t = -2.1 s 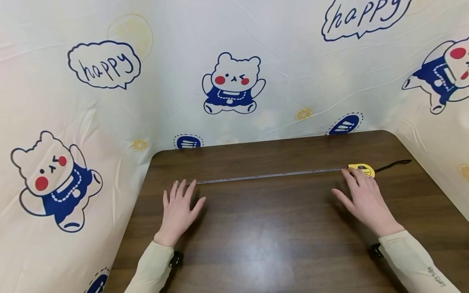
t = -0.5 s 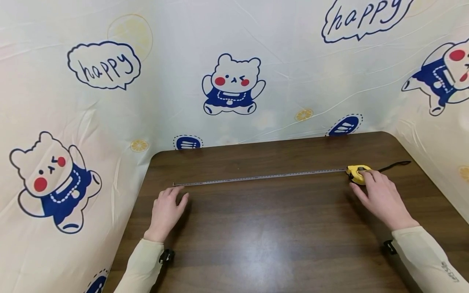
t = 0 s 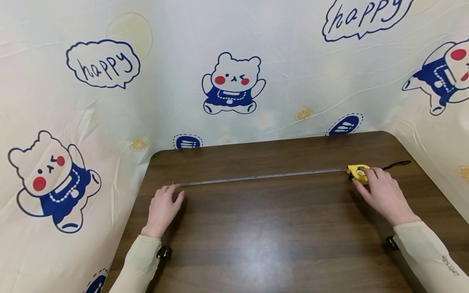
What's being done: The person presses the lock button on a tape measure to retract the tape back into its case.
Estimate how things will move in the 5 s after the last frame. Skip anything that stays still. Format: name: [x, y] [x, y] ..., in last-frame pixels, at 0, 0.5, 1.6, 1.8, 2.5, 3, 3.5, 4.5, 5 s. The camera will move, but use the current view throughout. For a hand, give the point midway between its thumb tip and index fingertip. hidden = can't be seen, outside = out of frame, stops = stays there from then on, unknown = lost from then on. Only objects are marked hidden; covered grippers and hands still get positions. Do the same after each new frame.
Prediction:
left hand: [174, 190] [170, 188] [167, 183] [168, 184] [167, 184] [167, 184] [165, 183] [163, 188] [165, 188]
right hand: [355, 178] [356, 175] [349, 174] [348, 173] [348, 174] [347, 180] [352, 180] [359, 188] [351, 178]

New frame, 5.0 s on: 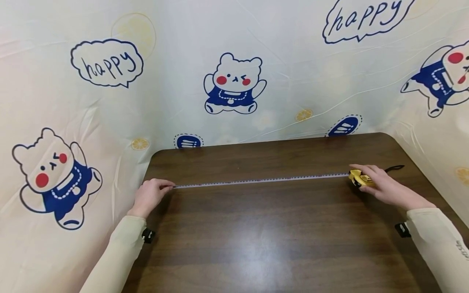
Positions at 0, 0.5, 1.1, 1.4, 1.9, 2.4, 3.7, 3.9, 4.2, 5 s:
yellow tape measure: [361, 179] [361, 180] [358, 181] [357, 181] [355, 181] [352, 182] [348, 184] [347, 184] [345, 184] [341, 185]
left hand: [166, 187] [166, 188] [170, 187] [170, 187] [172, 187] [174, 187] [177, 188] [179, 188] stops

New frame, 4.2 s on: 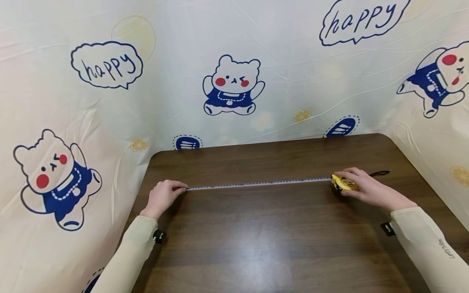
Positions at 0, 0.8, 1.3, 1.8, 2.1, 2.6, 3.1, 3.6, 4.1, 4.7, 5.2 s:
yellow tape measure: [342, 184] [339, 185] [338, 186] [337, 187] [336, 187] [333, 187] [332, 188] [331, 187] [328, 188] [323, 187] [319, 188]
left hand: [179, 188] [181, 188] [181, 189] [182, 189] [184, 188] [185, 188] [188, 188] [189, 188] [191, 188] [194, 188] [196, 188]
right hand: [333, 185] [328, 185] [327, 186] [327, 187] [325, 187] [323, 187] [322, 187] [320, 188] [316, 187] [312, 187] [310, 187]

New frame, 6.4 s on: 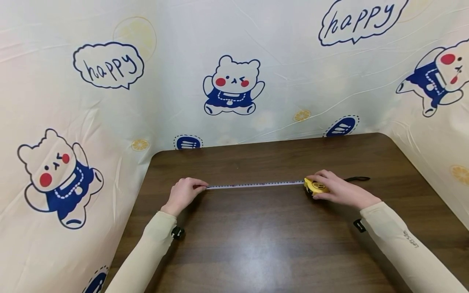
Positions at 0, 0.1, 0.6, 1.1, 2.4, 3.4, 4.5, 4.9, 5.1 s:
yellow tape measure: [314, 188] [314, 188] [310, 189] [308, 189] [306, 190] [301, 190] [294, 191] [292, 191] [290, 191]
left hand: [200, 187] [200, 187] [202, 188] [203, 188] [205, 189] [210, 189] [216, 188] [218, 188] [220, 188]
right hand: [304, 188] [304, 188] [300, 188] [298, 189] [295, 190] [290, 190] [284, 191] [282, 191] [280, 191]

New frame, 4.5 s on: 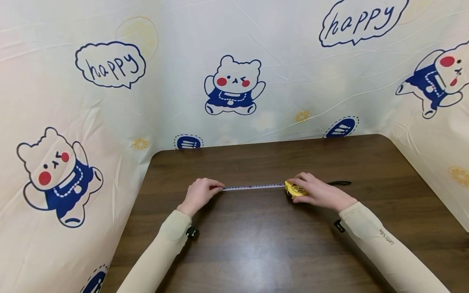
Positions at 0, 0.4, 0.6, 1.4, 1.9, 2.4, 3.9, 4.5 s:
yellow tape measure: [295, 191] [292, 191] [291, 191] [287, 192] [284, 192] [282, 192] [274, 194] [272, 195]
left hand: [216, 188] [218, 189] [220, 188] [226, 189] [231, 189] [235, 189] [251, 190] [254, 189]
right hand: [285, 192] [282, 192] [280, 192] [276, 192] [274, 191] [272, 193] [263, 196] [261, 197]

